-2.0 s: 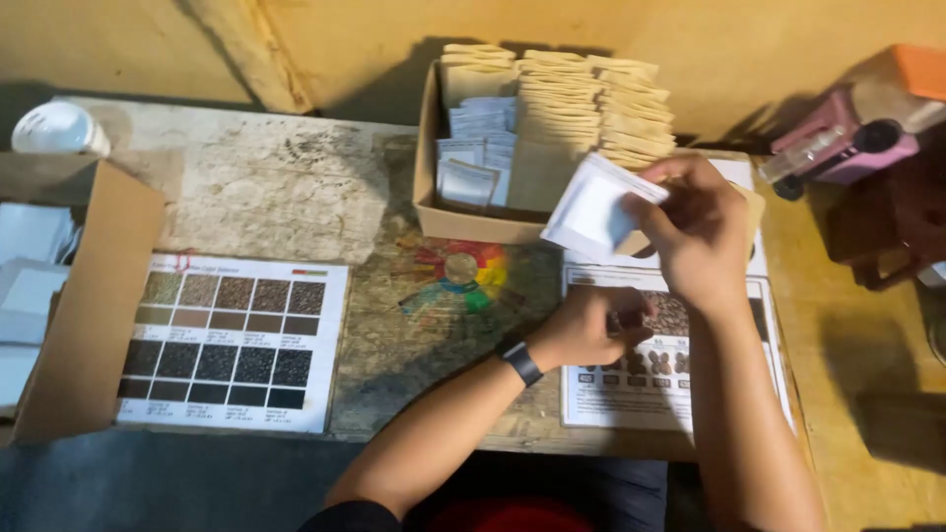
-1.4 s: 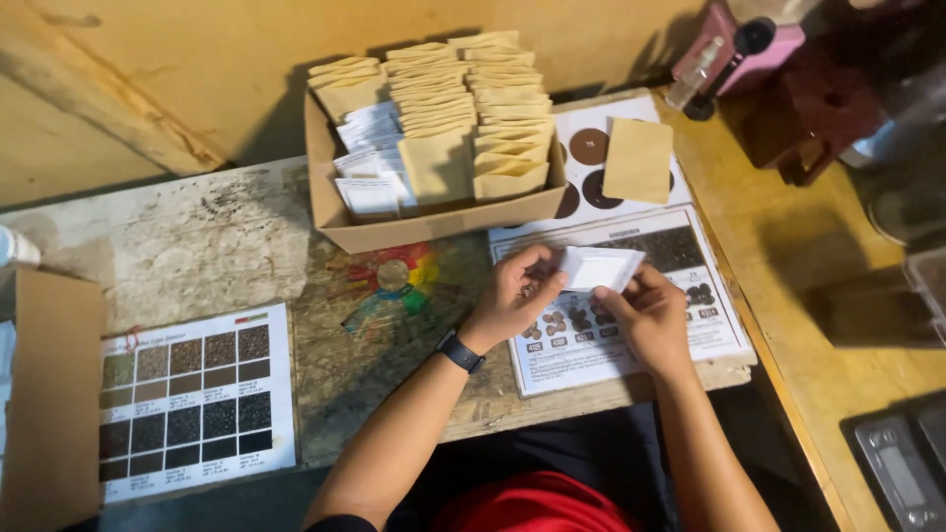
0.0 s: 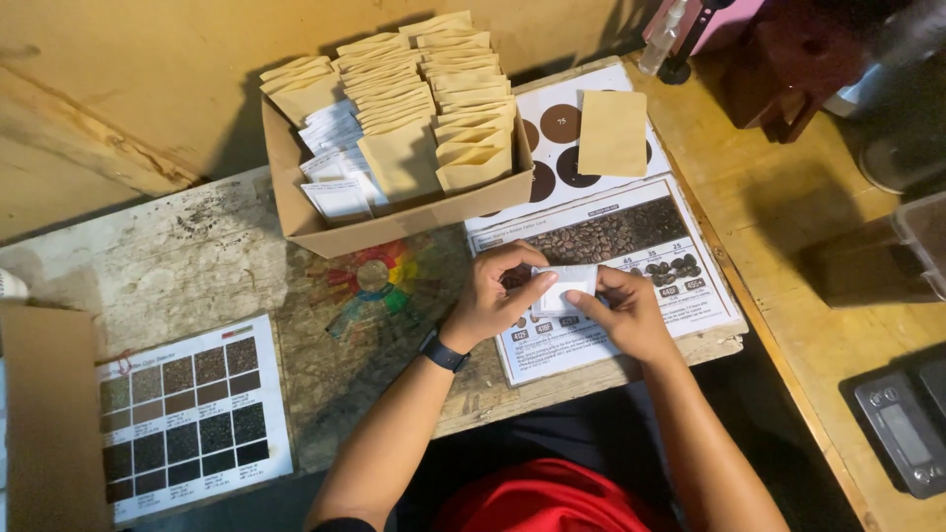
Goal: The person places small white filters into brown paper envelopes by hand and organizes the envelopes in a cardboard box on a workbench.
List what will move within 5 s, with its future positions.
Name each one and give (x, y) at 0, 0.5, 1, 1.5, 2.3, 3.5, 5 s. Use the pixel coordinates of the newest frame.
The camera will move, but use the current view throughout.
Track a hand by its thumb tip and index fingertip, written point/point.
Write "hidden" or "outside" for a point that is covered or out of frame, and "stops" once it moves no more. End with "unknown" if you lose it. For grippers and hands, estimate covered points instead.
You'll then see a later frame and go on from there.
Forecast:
small white filter packet: (565, 290) (579, 283) (580, 281) (570, 268) (608, 256) (598, 257) (598, 257)
brown paper envelope: (612, 133) (612, 133) (612, 133) (612, 133) (612, 133) (608, 127) (555, 275)
left hand: (554, 272)/(551, 270) (567, 283)/(550, 293) (566, 288)/(546, 301) (567, 271)/(559, 272) (552, 278)/(540, 234) (556, 276)/(547, 235) (543, 271)/(526, 232)
right hand: (563, 297)/(566, 294) (589, 276)/(582, 276) (603, 262)/(594, 267) (575, 275)/(577, 268) (615, 258)/(641, 228) (673, 127)/(663, 127) (579, 303)/(577, 285)

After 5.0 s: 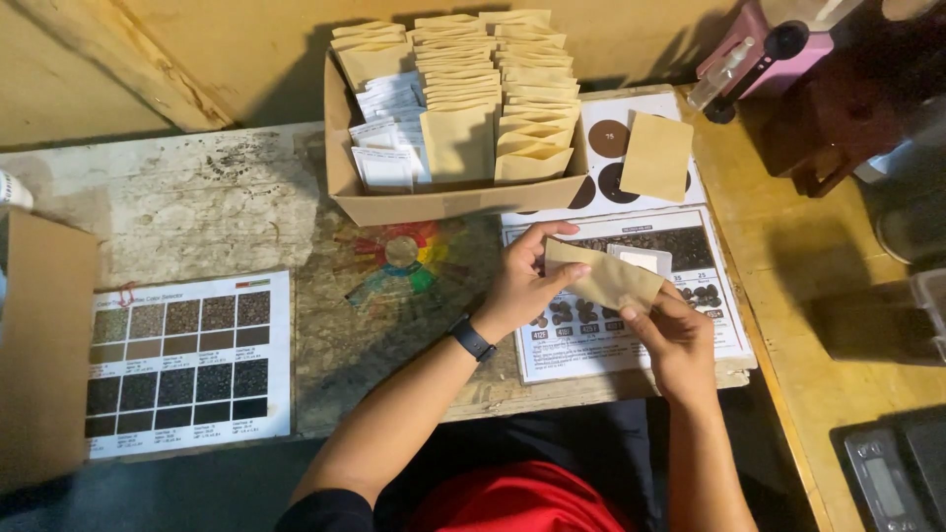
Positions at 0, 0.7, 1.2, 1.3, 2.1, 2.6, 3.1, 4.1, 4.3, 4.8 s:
brown paper envelope: (602, 276) (577, 295) (562, 281) (562, 281) (565, 283) (559, 281) (567, 276) (589, 274) stops
left hand: (585, 272)/(575, 231) (570, 258)/(583, 222) (554, 247)/(543, 204) (553, 247)/(547, 204) (570, 257)/(574, 216) (564, 254)/(568, 214) (564, 252)/(573, 214) (521, 191)/(479, 165) (539, 186)/(498, 182) (556, 182)/(503, 185)
right hand: (614, 309)/(615, 291) (607, 312)/(586, 302) (596, 323)/(588, 315) (585, 323)/(580, 313) (548, 323)/(555, 323) (542, 332)/(558, 328) (540, 333)/(559, 336) (549, 329)/(571, 315) stops

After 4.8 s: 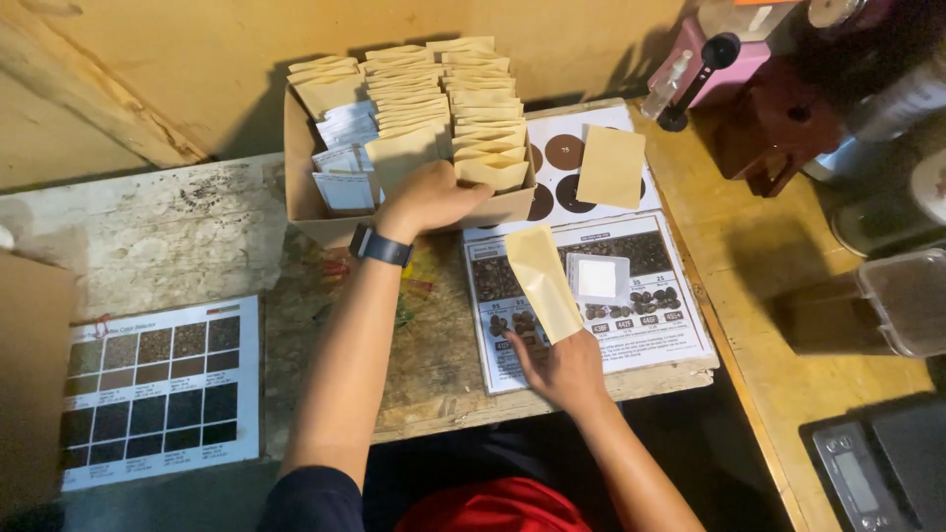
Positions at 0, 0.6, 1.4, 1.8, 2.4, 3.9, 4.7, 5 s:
small white filter packet: (597, 278) (597, 278) (597, 278) (597, 278) (592, 281) (568, 402) (558, 377) (566, 371)
brown paper envelope: (544, 282) (543, 283) (523, 287) (506, 283) (503, 281) (514, 290) (526, 296) (524, 296)
left hand: (502, 196)/(459, 201) (511, 246)/(512, 216) (528, 257)/(524, 226) (503, 248)/(505, 224) (497, 243)/(499, 225) (508, 255)/(518, 232) (525, 269)/(533, 230) (524, 269)/(529, 226)
right hand: (511, 338)/(535, 323) (514, 339)/(536, 319) (511, 340)/(527, 337) (545, 369)/(545, 360) (602, 306)/(609, 264) (583, 401)/(584, 380) (570, 370)/(559, 355) (579, 363)/(571, 348)

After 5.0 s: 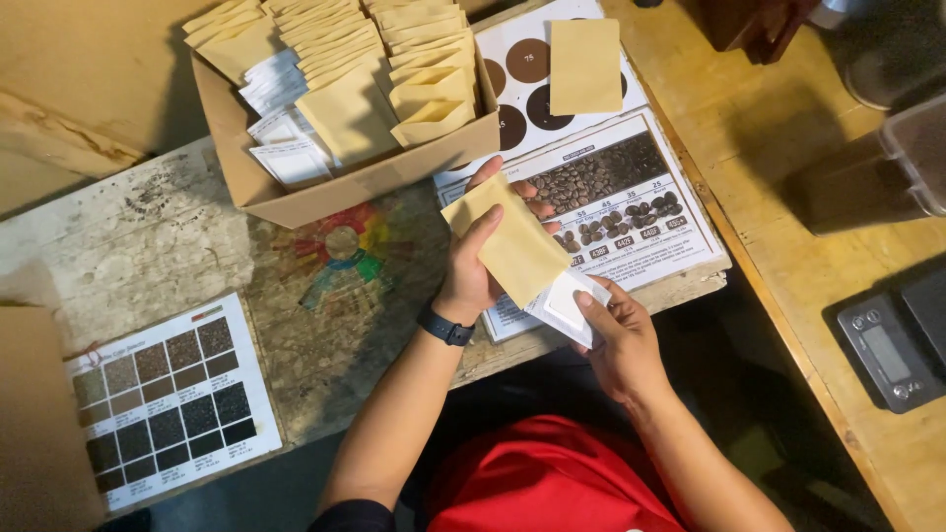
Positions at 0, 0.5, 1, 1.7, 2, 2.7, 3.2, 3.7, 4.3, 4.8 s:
small white filter packet: (568, 306) (572, 297) (567, 298) (578, 288) (576, 287) (573, 284) (574, 273) (575, 267) (563, 273) (557, 271)
brown paper envelope: (507, 238) (507, 235) (506, 236) (510, 235) (506, 233) (507, 229) (504, 223) (504, 219) (502, 205) (501, 202)
left hand: (500, 209)/(498, 158) (500, 208)/(492, 157) (502, 208)/(492, 156) (507, 213)/(492, 154) (506, 214)/(486, 150) (530, 237)/(550, 195) (546, 252)/(524, 165) (544, 251)/(526, 167) (554, 251)/(539, 174) (536, 236)/(542, 177)
right hand: (579, 295)/(569, 281) (584, 288)/(573, 273) (571, 290)/(569, 271) (579, 281)/(579, 262) (577, 279)/(575, 259) (556, 286)/(561, 272) (563, 275)/(566, 270) (557, 270)/(562, 266) (547, 268)/(546, 272) (543, 263)/(539, 272)

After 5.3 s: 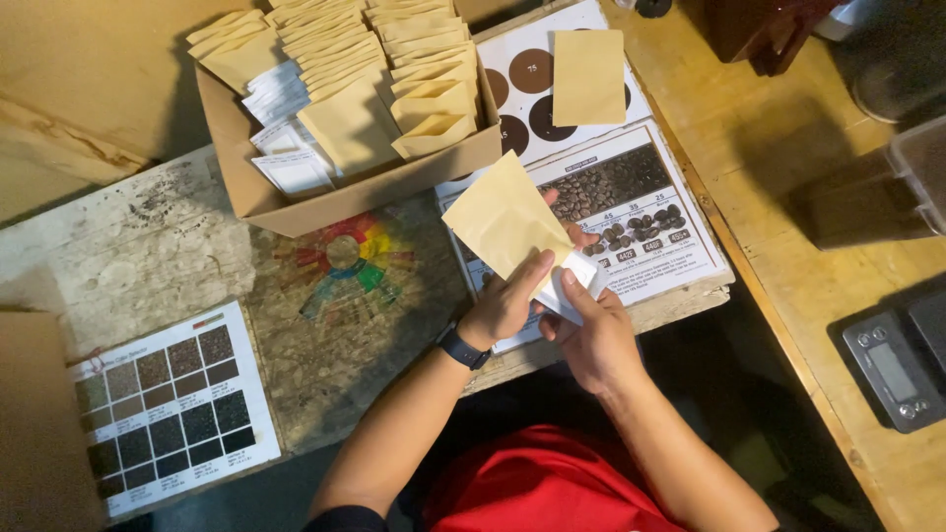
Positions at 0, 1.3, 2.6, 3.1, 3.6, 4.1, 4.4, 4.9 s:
small white filter packet: (563, 282) (572, 285) (625, 275) (537, 298) (535, 297) (534, 298) hidden hidden
brown paper envelope: (507, 220) (501, 232) (554, 229) (493, 232) (496, 233) (500, 232) (538, 231) (562, 217)
left hand: (550, 256)/(555, 198) (542, 260)/(543, 188) (552, 249)/(547, 194) (517, 231)/(529, 192) (524, 240)/(535, 191) (537, 234)/(546, 210) (506, 231)/(533, 196) (548, 230)/(536, 205)
right hand: (562, 268)/(544, 278) (559, 274)/(553, 293) (584, 256)/(591, 254) (554, 282)/(537, 274) (568, 286)/(540, 278) (551, 281)/(536, 273) (578, 264)/(572, 258) (605, 256)/(596, 241)

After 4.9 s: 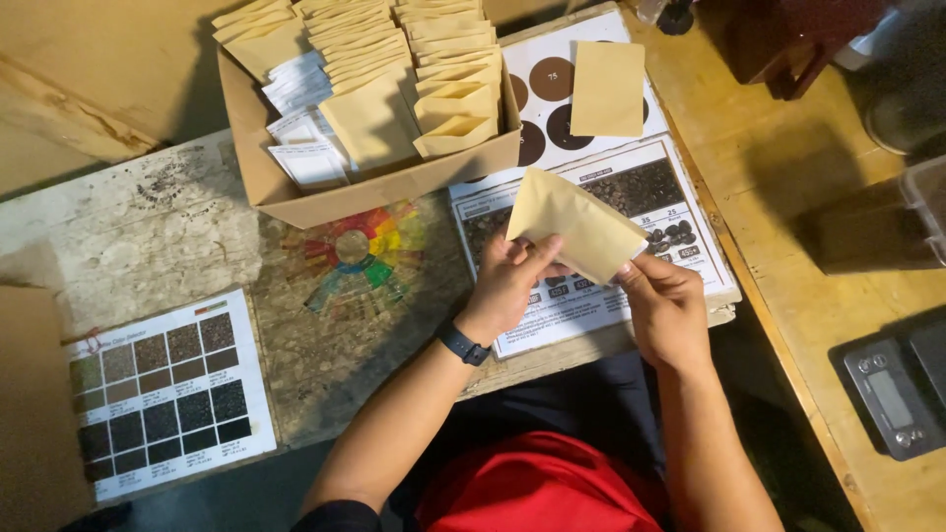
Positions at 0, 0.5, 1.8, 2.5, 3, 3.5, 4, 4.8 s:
brown paper envelope: (576, 226) (589, 236) (591, 256) (557, 267) (537, 268) (533, 270) (538, 273) (588, 258)
left hand: (562, 238)/(551, 212) (574, 255)/(571, 236) (590, 280)/(597, 260) (557, 276)/(564, 187) (542, 284)/(566, 207) (539, 283)/(561, 213) (550, 291)/(575, 228) (547, 239)/(554, 213)
right hand: (617, 267)/(609, 252) (612, 259)/(608, 246) (597, 285)/(615, 270) (567, 293)/(571, 284) (551, 304)/(550, 301) (552, 305)/(551, 296) (555, 299)/(556, 322) (621, 280)/(593, 291)

